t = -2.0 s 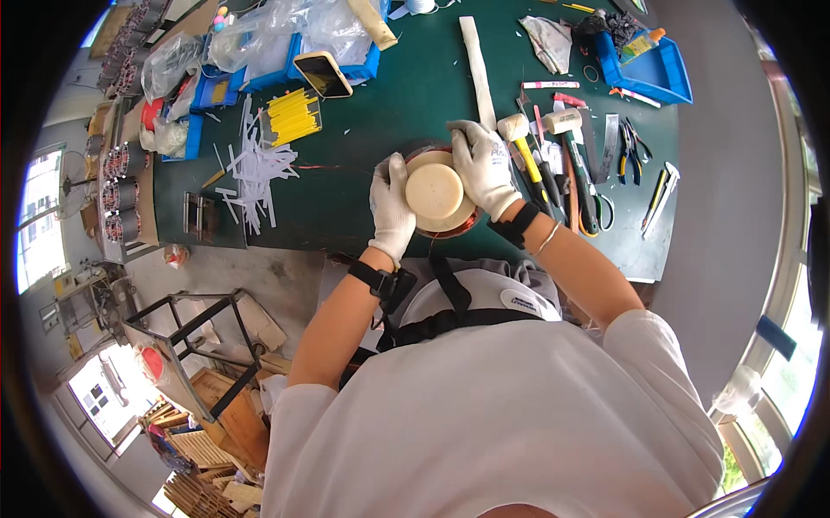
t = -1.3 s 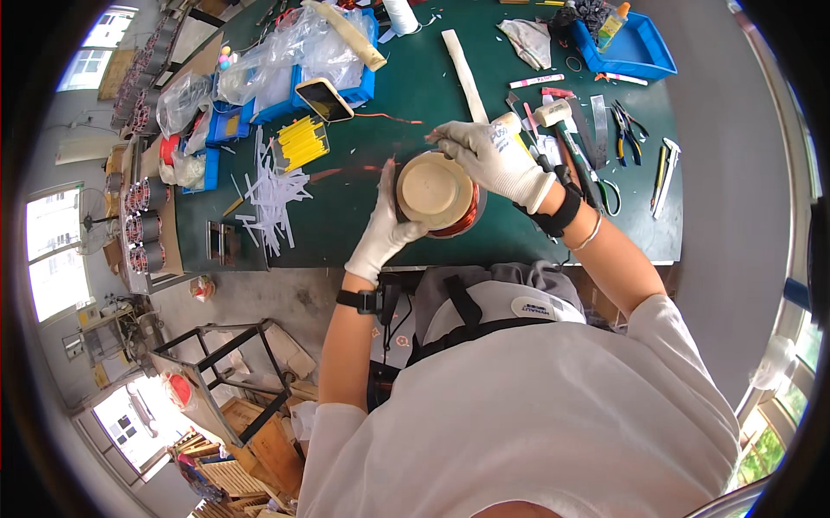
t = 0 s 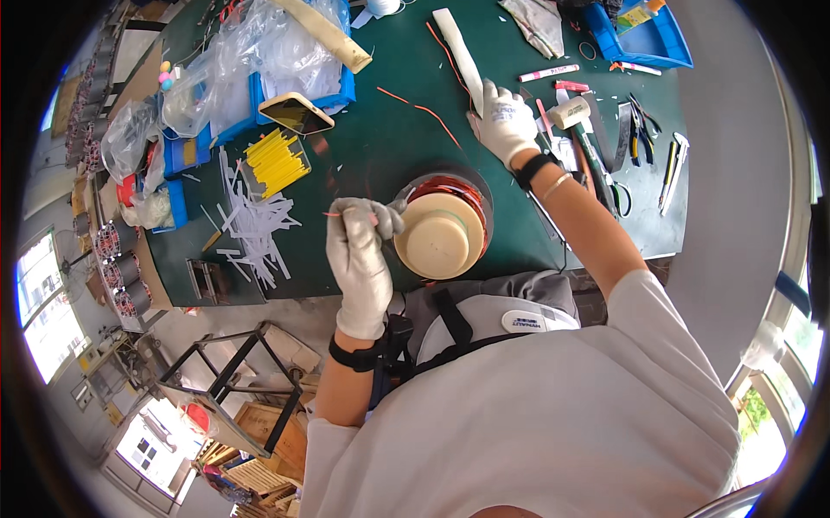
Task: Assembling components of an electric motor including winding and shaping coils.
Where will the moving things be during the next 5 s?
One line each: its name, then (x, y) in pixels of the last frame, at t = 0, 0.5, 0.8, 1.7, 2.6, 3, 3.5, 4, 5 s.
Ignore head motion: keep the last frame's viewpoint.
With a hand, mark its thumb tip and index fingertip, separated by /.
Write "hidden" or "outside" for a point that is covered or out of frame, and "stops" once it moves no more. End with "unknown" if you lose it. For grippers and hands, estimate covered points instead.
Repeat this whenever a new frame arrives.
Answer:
copper-wound motor stator with beige forming cap: (441, 228) (487, 249) (479, 245) (471, 225) (464, 220) (472, 218) (468, 227) (464, 224) (455, 213)
long white plastic bar: (463, 62) (514, 87) (511, 174) (509, 138) (472, 174) (546, 153) (494, 171) (473, 176) (473, 177)
left hand: (355, 211)/(373, 220) (366, 329)/(345, 234) (487, 197)/(478, 173) (462, 238)/(459, 231) (457, 242)/(463, 234) (458, 220)/(458, 214) (447, 219)/(440, 209) (464, 234)/(463, 224) (467, 235)/(463, 226)
right hand: (473, 115)/(489, 89) (519, 126)/(507, 115) (524, 208)/(513, 211) (528, 174)/(518, 189) (502, 183)/(504, 182) (536, 185)/(524, 196) (517, 199)/(512, 208) (497, 217)/(497, 221) (502, 204)/(503, 218)

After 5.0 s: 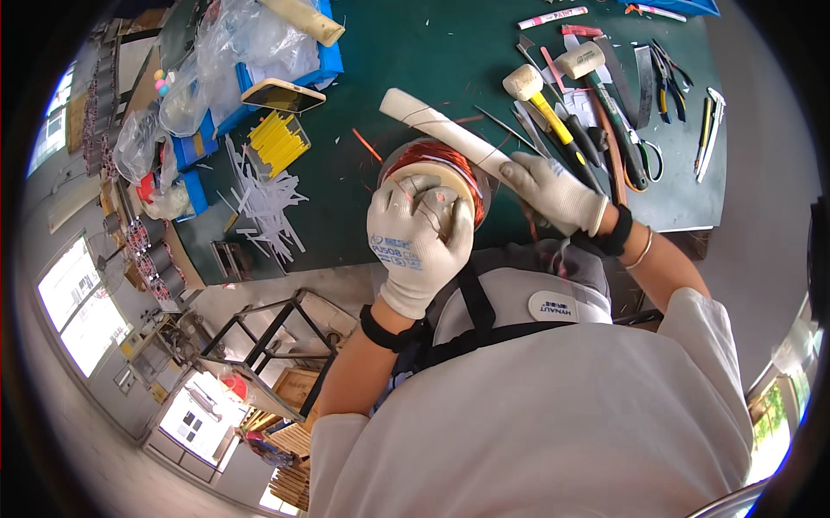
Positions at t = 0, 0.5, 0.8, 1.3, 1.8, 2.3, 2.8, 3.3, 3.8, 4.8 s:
long white plastic bar: (459, 139) (553, 72) (558, 74) (442, 146) (530, 81) (440, 132) (438, 140) (499, 113) (440, 163) (435, 136)
left hand: (455, 205)/(447, 195) (470, 211)/(463, 196) (464, 222)/(463, 211) (456, 238)/(460, 222) (471, 225)/(466, 219) (447, 216)/(435, 199) (453, 219)/(454, 205) (446, 203)/(426, 185) (448, 222)/(445, 210) (446, 209)/(437, 201)
right hand: (503, 166)/(509, 181) (560, 94)/(537, 118) (567, 96)/(548, 107) (503, 161)/(510, 176) (551, 115)/(534, 140) (504, 139)/(514, 162) (495, 175)/(513, 167) (539, 124)/(533, 151) (501, 183)/(511, 186) (496, 159)/(506, 175)

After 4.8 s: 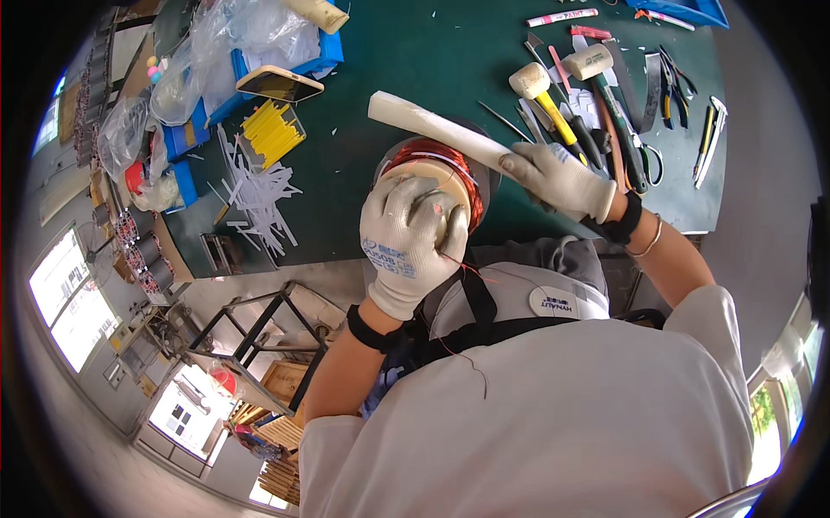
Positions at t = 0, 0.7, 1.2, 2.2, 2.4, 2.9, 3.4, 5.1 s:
copper-wound motor stator with beige forming cap: (433, 181) (440, 179) (442, 176) (441, 191) (438, 182) (436, 200) stops
long white plastic bar: (451, 135) (449, 2) (446, 19) hidden hidden hidden hidden hidden
long thin metal rod tool: (508, 124) (526, 134) (535, 140) (535, 324) (522, 353) (479, 348) (480, 307) (494, 340)
left hand: (453, 210)/(444, 200) (460, 225)/(455, 219) (467, 230)/(465, 220) (480, 181)/(485, 146) (466, 173)/(476, 128) (466, 200)/(467, 153) (469, 196)/(466, 153) (467, 197)/(462, 169)
right hand: (503, 159)/(511, 175) (459, 69)/(463, 24) (563, 180)/(565, 171) (550, 334)/(557, 336) (528, 362)/(542, 373) (480, 367)/(497, 371) (471, 320)/(477, 327) (490, 338)/(495, 347)

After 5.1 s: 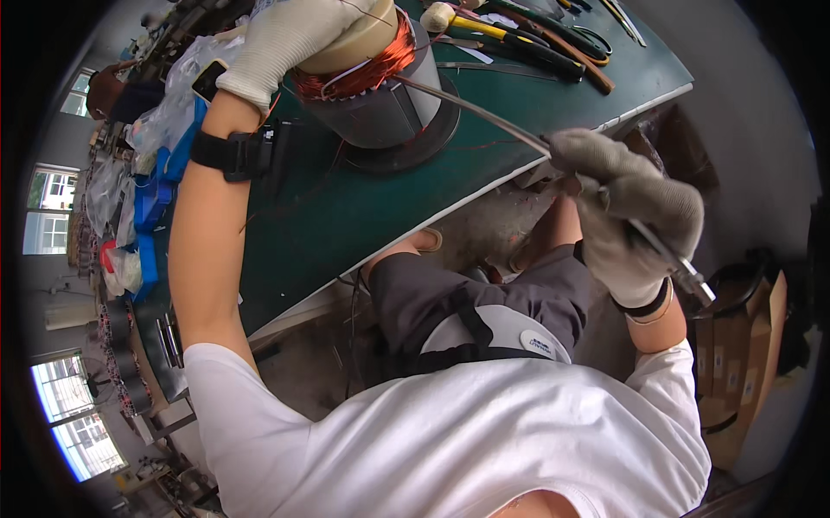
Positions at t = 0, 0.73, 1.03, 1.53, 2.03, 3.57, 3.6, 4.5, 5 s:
long thin metal rod tool: (558, 158) (538, 203) (605, 39) (557, 217) (600, 32) (520, 227) (510, 231) (574, 128) (530, 227)
right hand: (553, 190)/(580, 207) (532, 255)/(554, 255) (578, 47)/(606, 30) (551, 255)/(558, 244) (599, 54)/(617, 50) (535, 304)/(541, 292) (537, 315)/(535, 298) (537, 151)/(554, 150) (563, 300)/(533, 281)

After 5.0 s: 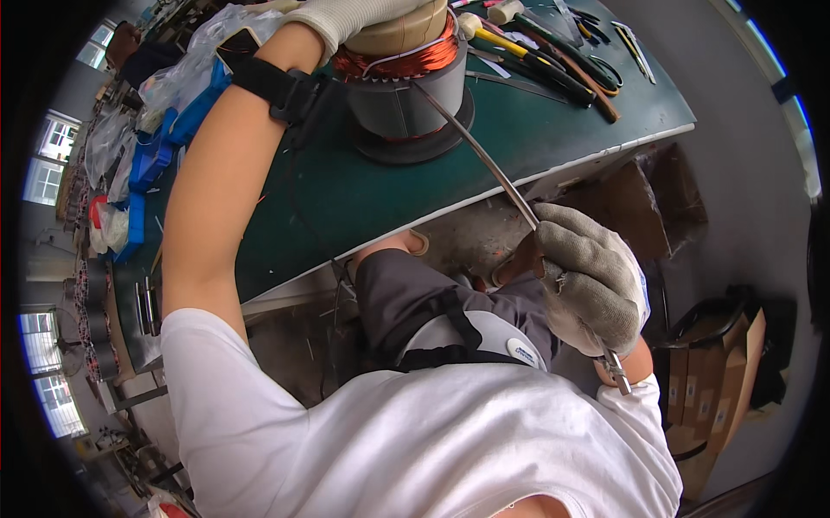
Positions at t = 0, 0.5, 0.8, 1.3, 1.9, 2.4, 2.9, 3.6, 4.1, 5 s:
long thin metal rod tool: (537, 227) (478, 226) (478, 224) (547, 217) (606, 131) (546, 212) (660, 201) (631, 136) (534, 228) (544, 211)
right hand: (559, 300)/(538, 275) (482, 296)/(484, 286) (483, 287)/(486, 284) (548, 288)/(550, 264) (581, 136)/(593, 146) (543, 281)/(545, 251) (656, 240)/(683, 252) (584, 145)/(610, 141) (531, 285)/(550, 279) (531, 265)/(546, 254)

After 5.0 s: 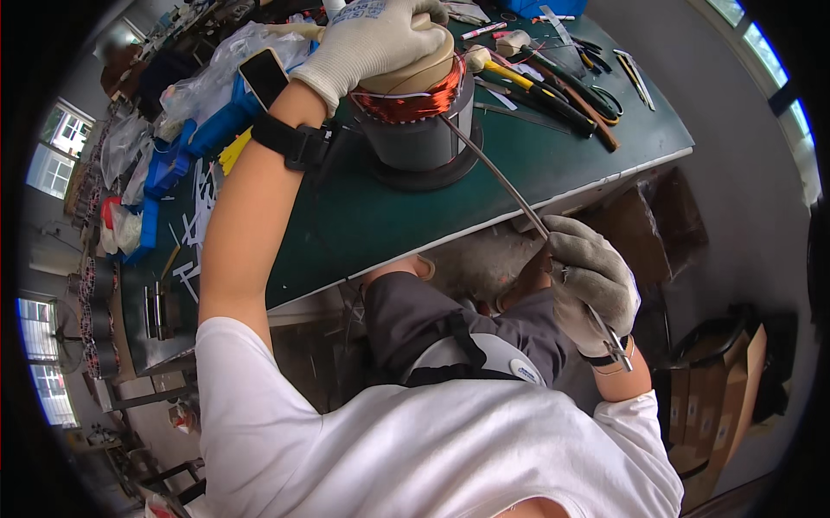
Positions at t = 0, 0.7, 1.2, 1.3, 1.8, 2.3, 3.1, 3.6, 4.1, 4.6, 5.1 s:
long thin metal rod tool: (545, 233) (619, 151) (502, 103) (489, 106) (489, 106) hidden hidden hidden hidden hidden hidden
left hand: (441, 29)/(434, 18) (435, 107)/(422, 39) (201, 357)/(182, 380) (170, 447)/(135, 482) (209, 150)/(215, 145) (249, 142)/(240, 135) (241, 151)/(235, 136) (225, 153)/(228, 149) (230, 160)/(229, 153) (223, 164)/(219, 158) (234, 154)/(232, 148)
right hand: (533, 285)/(547, 274) (694, 196)/(690, 191) (555, 117)/(544, 115) (542, 123)/(534, 116) (554, 144)/(552, 134) (558, 150)/(554, 141) (560, 151)/(557, 141) (562, 155)/(559, 146) (566, 156)/(564, 147) (561, 154)/(557, 143) (557, 151)/(553, 141)

